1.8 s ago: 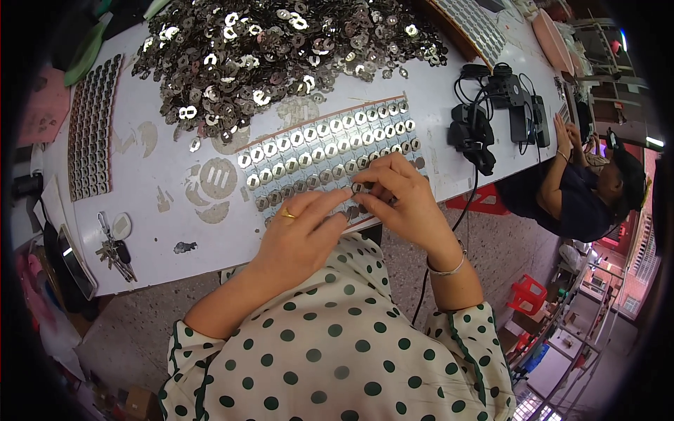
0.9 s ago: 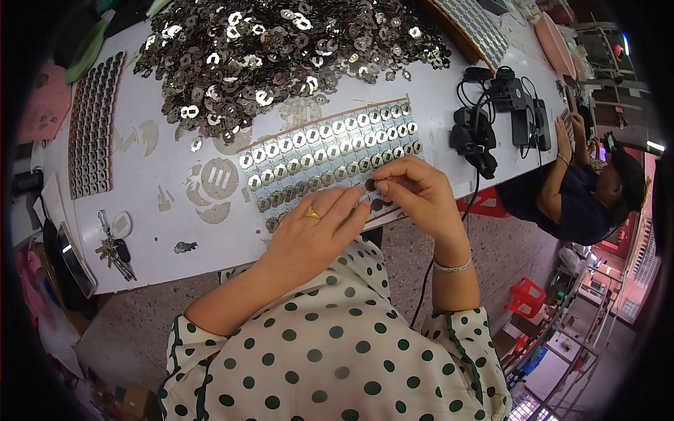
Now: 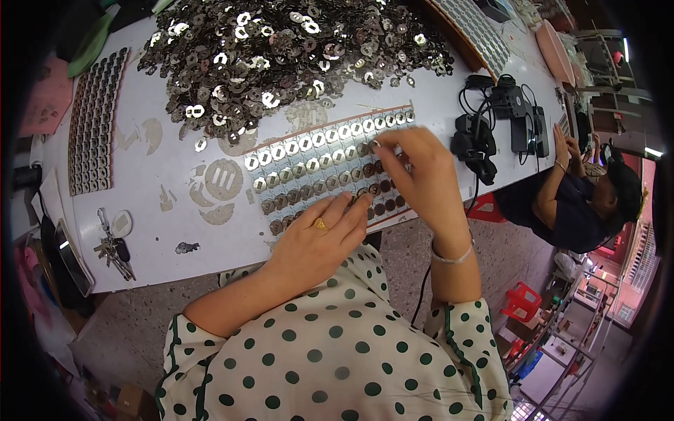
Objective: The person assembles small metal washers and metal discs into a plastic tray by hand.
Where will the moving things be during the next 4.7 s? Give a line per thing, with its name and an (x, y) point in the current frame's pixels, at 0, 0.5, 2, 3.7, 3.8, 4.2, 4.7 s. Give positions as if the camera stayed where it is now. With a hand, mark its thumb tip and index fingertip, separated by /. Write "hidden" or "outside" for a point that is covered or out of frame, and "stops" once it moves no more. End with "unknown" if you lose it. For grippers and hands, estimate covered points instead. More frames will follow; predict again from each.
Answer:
small metal washer: hidden (339, 95) (359, 174) hidden hidden hidden hidden
small metal washer: hidden hidden hidden (383, 86) (387, 89) (398, 176) (386, 185)
left hand: (347, 236)/(358, 217) (348, 235)/(355, 217) (342, 186)/(341, 160) (355, 236)/(369, 203) (355, 236)/(369, 203) (368, 231)/(373, 201) (368, 229)/(371, 200)
right hand: (378, 155)/(378, 143) (354, 110)/(346, 93) (364, 178)/(362, 139) (388, 94)/(387, 80) (391, 98)/(390, 85) (405, 177)/(401, 168) (393, 192)/(394, 182)

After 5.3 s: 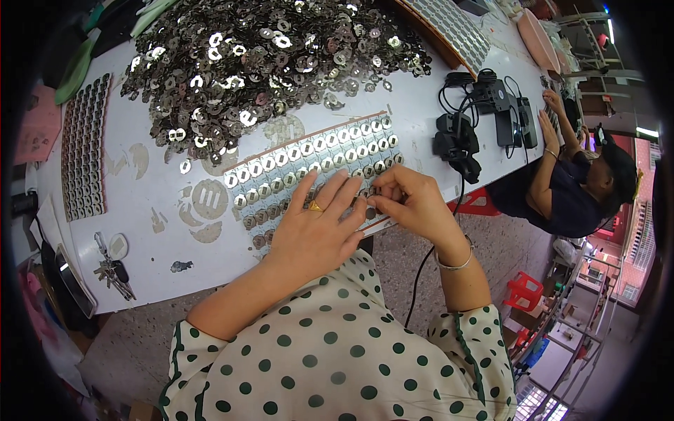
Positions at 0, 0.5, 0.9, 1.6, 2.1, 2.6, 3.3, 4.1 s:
small metal washer: hidden hidden (331, 96) (367, 168) (377, 206) (393, 181) (381, 186) (375, 199)
left hand: (356, 235)/(356, 207) (358, 236)/(365, 205) (359, 237)/(372, 202) (350, 178)/(354, 153) (348, 222)/(364, 213) (349, 232)/(362, 218) (353, 231)/(369, 221) (362, 211)/(357, 184)
right hand: (375, 201)/(378, 188) (384, 200)/(383, 186) (345, 105)/(334, 90) (376, 171)/(363, 150) (386, 206)/(370, 197) (397, 190)/(390, 177) (386, 193)/(389, 182) (379, 208)/(375, 180)

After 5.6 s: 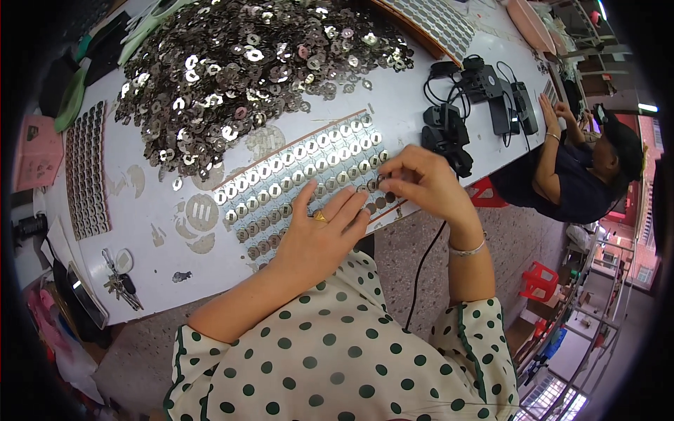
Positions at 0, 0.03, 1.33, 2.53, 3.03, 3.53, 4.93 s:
small metal washer: hidden hidden (366, 206) (391, 175) (392, 175) (402, 171) hidden
small metal washer: hidden hidden hidden hidden (368, 84) (367, 77) (275, 259)
left hand: (354, 235)/(360, 216) (354, 235)/(360, 216) (356, 218)/(353, 205) (358, 236)/(361, 208) (362, 235)/(363, 208) (366, 236)/(371, 206) (289, 270)/(265, 222)
right hand: (386, 177)/(383, 164) (387, 167)/(383, 153) (377, 207)/(372, 186) (397, 181)/(396, 171) (400, 179)/(400, 169) (373, 88)/(366, 69) (290, 262)/(287, 254)

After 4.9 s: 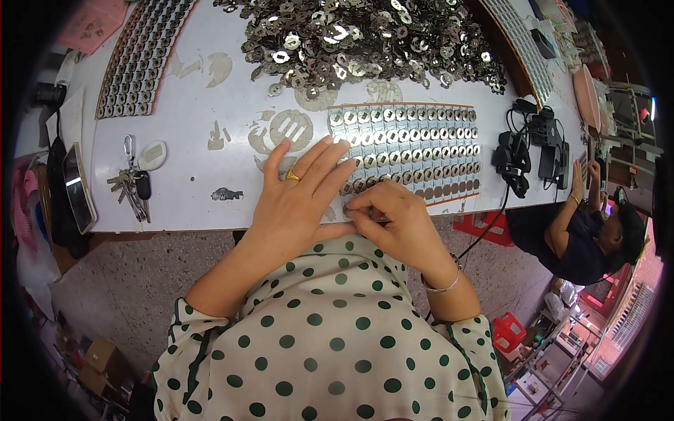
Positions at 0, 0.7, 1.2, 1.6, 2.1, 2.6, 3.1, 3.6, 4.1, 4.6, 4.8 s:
small metal washer: hidden hidden hidden (353, 73) (374, 72) (378, 76) (337, 135) (346, 153) (393, 168) (366, 203) (361, 208)
right hand: (356, 218)/(358, 209) (366, 192)/(367, 180) (402, 70)/(399, 55) (364, 83)/(358, 68) (379, 81)/(376, 67) (385, 77)/(382, 69) (345, 145)/(336, 125) (351, 179)/(345, 166) (404, 169)/(395, 153) (374, 207)/(376, 200) (367, 217)/(371, 206)

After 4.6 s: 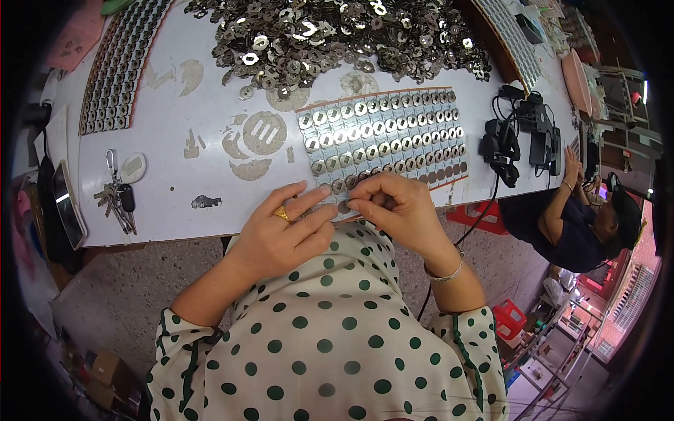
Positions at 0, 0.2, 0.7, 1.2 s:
left hand: (323, 227)/(320, 229) (324, 228)/(322, 228) (321, 219)/(320, 219) (328, 208)/(327, 205)
right hand: (356, 205)/(358, 198) (350, 215)/(353, 205) (346, 216)/(353, 202) (358, 207)/(348, 179)

